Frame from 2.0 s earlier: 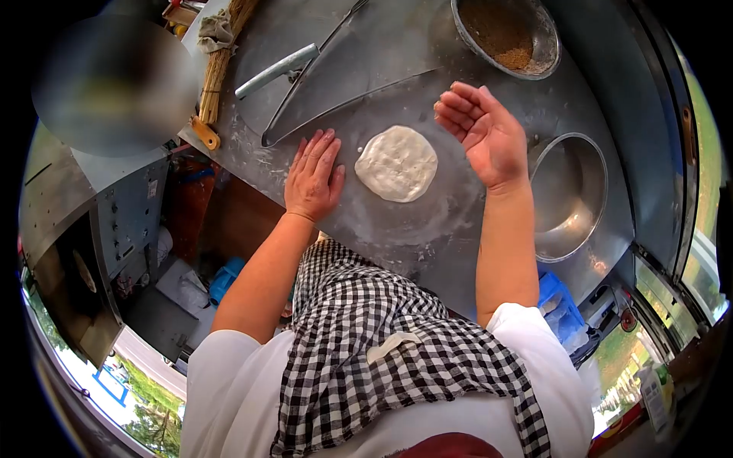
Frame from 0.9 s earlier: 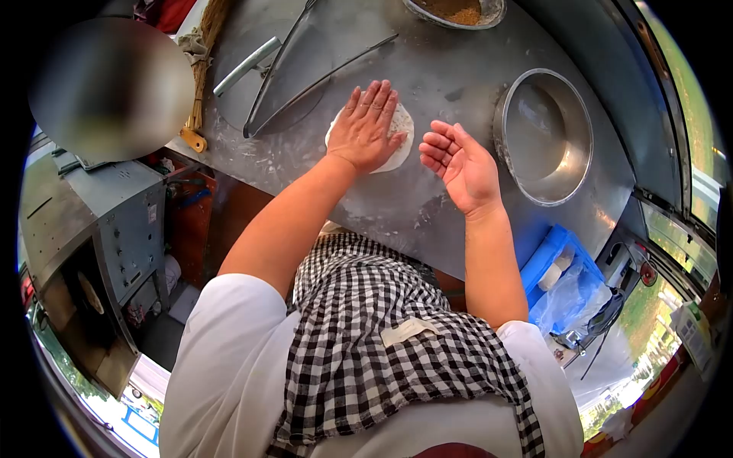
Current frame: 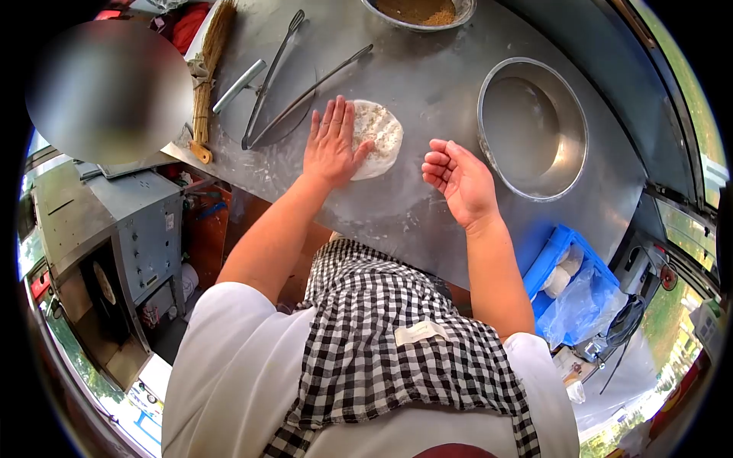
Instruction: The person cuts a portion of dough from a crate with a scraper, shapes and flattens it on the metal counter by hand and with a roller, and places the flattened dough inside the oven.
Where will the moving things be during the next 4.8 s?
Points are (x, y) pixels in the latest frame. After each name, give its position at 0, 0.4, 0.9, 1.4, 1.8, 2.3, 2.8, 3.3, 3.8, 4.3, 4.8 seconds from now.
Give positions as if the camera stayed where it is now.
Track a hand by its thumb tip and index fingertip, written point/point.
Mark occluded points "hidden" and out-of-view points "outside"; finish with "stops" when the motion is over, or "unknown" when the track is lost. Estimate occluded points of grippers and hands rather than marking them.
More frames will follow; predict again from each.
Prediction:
left hand: (370, 140)/(347, 103) (397, 183)/(399, 144) (366, 184)/(359, 140) (398, 185)/(403, 139) (362, 147)/(347, 106) (387, 146)/(381, 104) (355, 154)/(341, 111) (373, 210)/(374, 166) (354, 203)/(354, 162) (237, 114)/(216, 95) (240, 95)/(230, 86)
right hand: (453, 142)/(435, 142) (447, 145)/(431, 146) (384, 122)/(373, 126) (429, 112)/(421, 110) (395, 104)/(387, 104) (388, 92)/(383, 90) (380, 93)/(372, 98) (388, 123)/(376, 126) (391, 135)/(379, 137) (393, 133)/(389, 130) (396, 133)/(393, 129)

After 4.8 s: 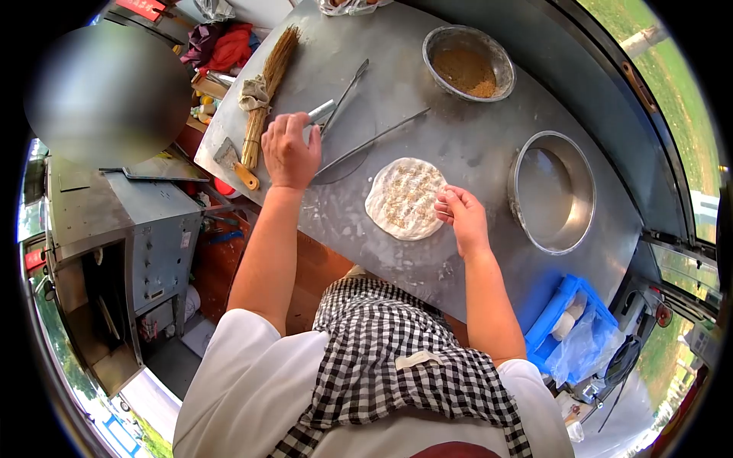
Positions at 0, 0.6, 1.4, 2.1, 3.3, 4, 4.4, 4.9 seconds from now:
long metal tongs: (353, 126) (349, 120) (257, 94) (262, 100) stops
round metal dough press with T-handle: (323, 129) (323, 129) (323, 129) (323, 129) (332, 121) (415, 203) stops
left hand: (315, 131)/(308, 119) (316, 166)/(307, 167) (241, 130)/(236, 127) (302, 138)/(295, 118) (326, 114)/(322, 103) (420, 204)/(420, 192) (392, 169)/(394, 155) (413, 186)/(410, 154)
right hand: (449, 192)/(444, 188) (454, 194)/(448, 191) (452, 195)/(447, 190) (546, 188)/(554, 185) (478, 210)/(477, 203) (478, 213)/(483, 200) (434, 191)/(440, 167) (424, 188)/(436, 161)

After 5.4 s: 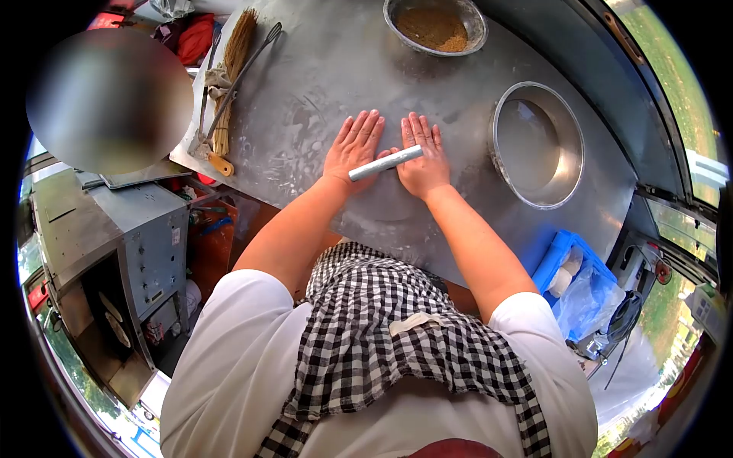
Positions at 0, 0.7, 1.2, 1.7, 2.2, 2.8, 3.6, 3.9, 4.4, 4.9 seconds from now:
left hand: (388, 149)/(380, 117) (379, 157)/(377, 125) (376, 152)/(374, 119) (372, 160)/(366, 125) (375, 163)/(366, 128) (382, 164)/(369, 127) (377, 156)/(375, 123) stops

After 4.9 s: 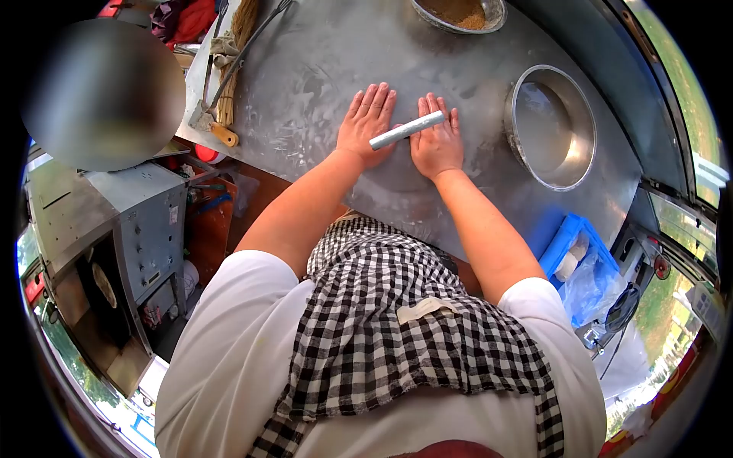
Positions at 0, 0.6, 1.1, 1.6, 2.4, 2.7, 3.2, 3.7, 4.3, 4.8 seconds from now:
round flattened white dough: hidden hidden (397, 179) (397, 179) (390, 139) (387, 143) (391, 141) (357, 192) (255, 272) (150, 335)
round metal dough press with T-handle: (408, 136) (406, 132) (400, 105) (291, 67) stops
left hand: (392, 126)/(391, 91) (395, 125)/(389, 102) (390, 105)/(380, 101) (289, 62)/(278, 58) (320, 119)/(306, 93) (319, 133)/(304, 109) (362, 133)/(360, 126) (343, 172)/(362, 157) (256, 229)/(268, 199) (143, 318)/(132, 304)
right hand: (415, 127)/(424, 101) (417, 127)/(428, 101) (458, 133)/(476, 110) (445, 128)/(458, 115) (434, 123)/(444, 120) (434, 124)/(438, 122) (405, 122)/(407, 123) (361, 237)/(372, 227) (304, 309)/(294, 293) (209, 336)/(203, 324)

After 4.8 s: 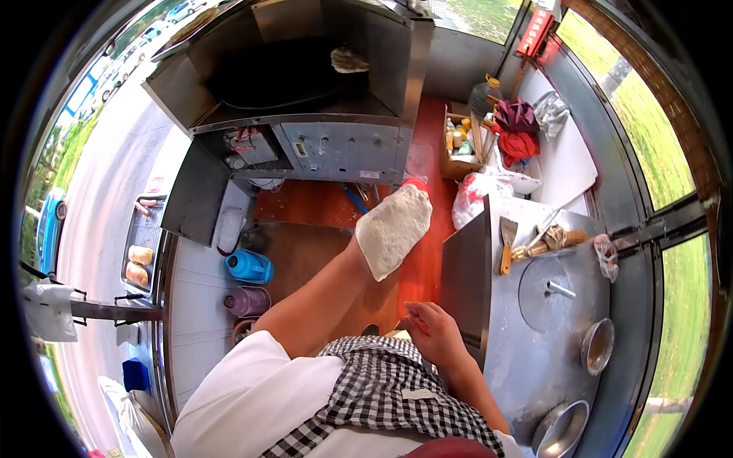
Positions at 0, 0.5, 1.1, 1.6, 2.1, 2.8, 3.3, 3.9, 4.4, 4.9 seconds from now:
round flattened white dough: (394, 229) (329, 101) (296, 66) (314, 71) (324, 73) (330, 65) (335, 60) (329, 51) (341, 62) (339, 55)
left hand: (392, 206)/(413, 193) (333, 84)/(339, 73) (308, 65)/(308, 63) (336, 69)/(336, 58) (337, 65)/(339, 53) (350, 67)/(352, 58) (335, 65)/(333, 53) (343, 81)/(345, 65) (335, 62)/(329, 52) (338, 70)/(336, 57)
right hand: (406, 320)/(408, 305) (391, 209)/(390, 201) (362, 150)/(364, 144) (329, 137)/(334, 132) (336, 137)/(342, 131) (343, 135)/(348, 133) (348, 135)/(351, 132) (345, 134)/(348, 132) (342, 139)/(347, 138) (346, 142)/(351, 138)

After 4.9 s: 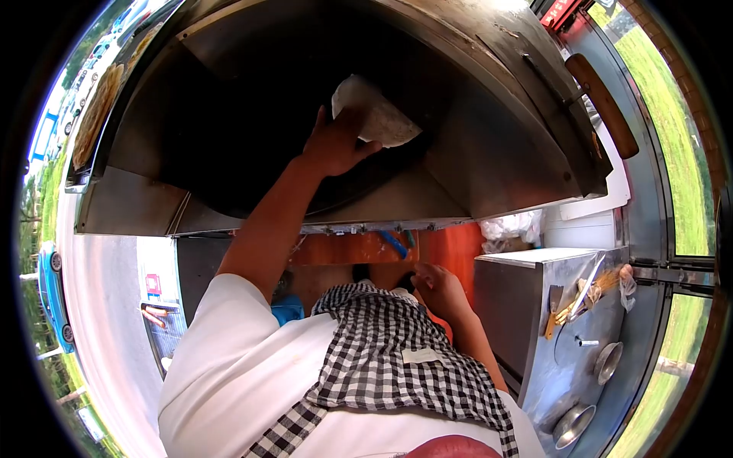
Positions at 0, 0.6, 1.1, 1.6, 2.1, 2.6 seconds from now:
left hand: (379, 146)/(363, 109) (366, 165)/(349, 126) (309, 271)/(282, 244) (278, 323)/(257, 304) (254, 368)/(236, 355) (293, 388)/(275, 378)
right hand: (417, 280)/(419, 267) (420, 282)/(418, 271) (430, 283)/(429, 269) (388, 317)/(391, 302) (331, 349)/(333, 333) (362, 357)/(361, 341)

